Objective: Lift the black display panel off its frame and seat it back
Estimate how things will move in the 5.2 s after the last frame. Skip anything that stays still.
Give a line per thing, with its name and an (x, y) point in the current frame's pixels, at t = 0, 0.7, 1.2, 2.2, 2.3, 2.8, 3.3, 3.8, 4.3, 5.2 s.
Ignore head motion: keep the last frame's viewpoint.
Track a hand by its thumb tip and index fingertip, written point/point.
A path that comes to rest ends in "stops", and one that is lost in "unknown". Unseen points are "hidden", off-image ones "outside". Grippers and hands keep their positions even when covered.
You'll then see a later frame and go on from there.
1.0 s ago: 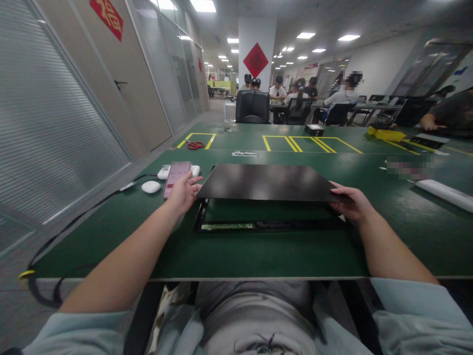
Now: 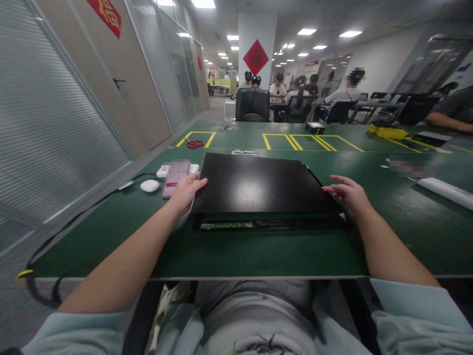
left hand: (210, 183)/(211, 174) (218, 187)/(215, 181) (216, 186)/(214, 180) (212, 188)/(212, 178) (211, 187)/(212, 179) (210, 188)/(212, 178) (212, 190)/(214, 180) (214, 191)/(214, 179) (215, 191)/(214, 179) (219, 199)/(215, 190)
right hand: (330, 187)/(329, 179) (329, 188)/(328, 184) (329, 190)/(326, 187) (332, 191)/(327, 187) (332, 191)/(327, 187) (335, 189)/(330, 185) (328, 193)/(323, 190) (324, 197)/(320, 193) stops

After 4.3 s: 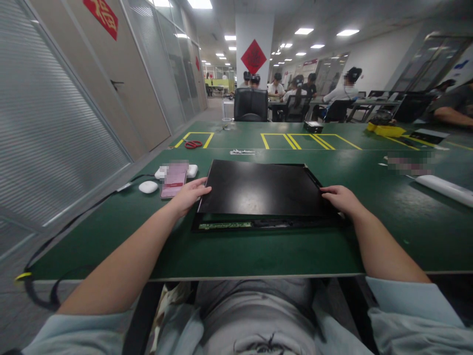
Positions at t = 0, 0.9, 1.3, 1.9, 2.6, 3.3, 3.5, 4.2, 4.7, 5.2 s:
left hand: (213, 191)/(212, 179) (217, 199)/(213, 190) (215, 199)/(213, 192) (214, 198)/(212, 191) (214, 198)/(212, 191) (212, 198)/(211, 188) stops

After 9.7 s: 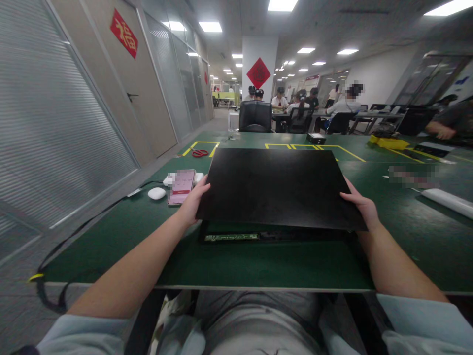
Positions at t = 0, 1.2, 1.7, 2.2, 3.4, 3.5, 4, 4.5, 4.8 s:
black display panel: (275, 187) (359, 182) (357, 182) (356, 182) (355, 183) (355, 184) (352, 183) (348, 183) (347, 182)
left hand: (214, 186)/(219, 172) (225, 207)/(221, 193) (225, 207)/(221, 194) (225, 208)/(221, 195) stops
right hand: (339, 194)/(332, 176) (369, 194)/(388, 191) unknown

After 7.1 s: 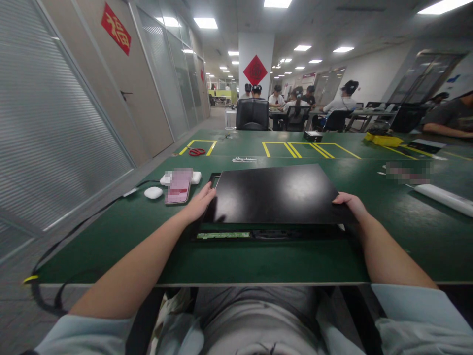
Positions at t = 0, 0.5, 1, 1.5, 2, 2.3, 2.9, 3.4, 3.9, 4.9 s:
black display panel: (275, 194) (274, 191) (267, 186) (256, 185) (257, 193) (259, 194) (263, 196) stops
left hand: (215, 189)/(211, 182) (216, 192)/(211, 181) (209, 188)/(199, 169) (200, 185)/(191, 169) (204, 190)/(197, 176) (207, 192)/(201, 179) (211, 196)/(205, 183) (212, 197)/(208, 185) stops

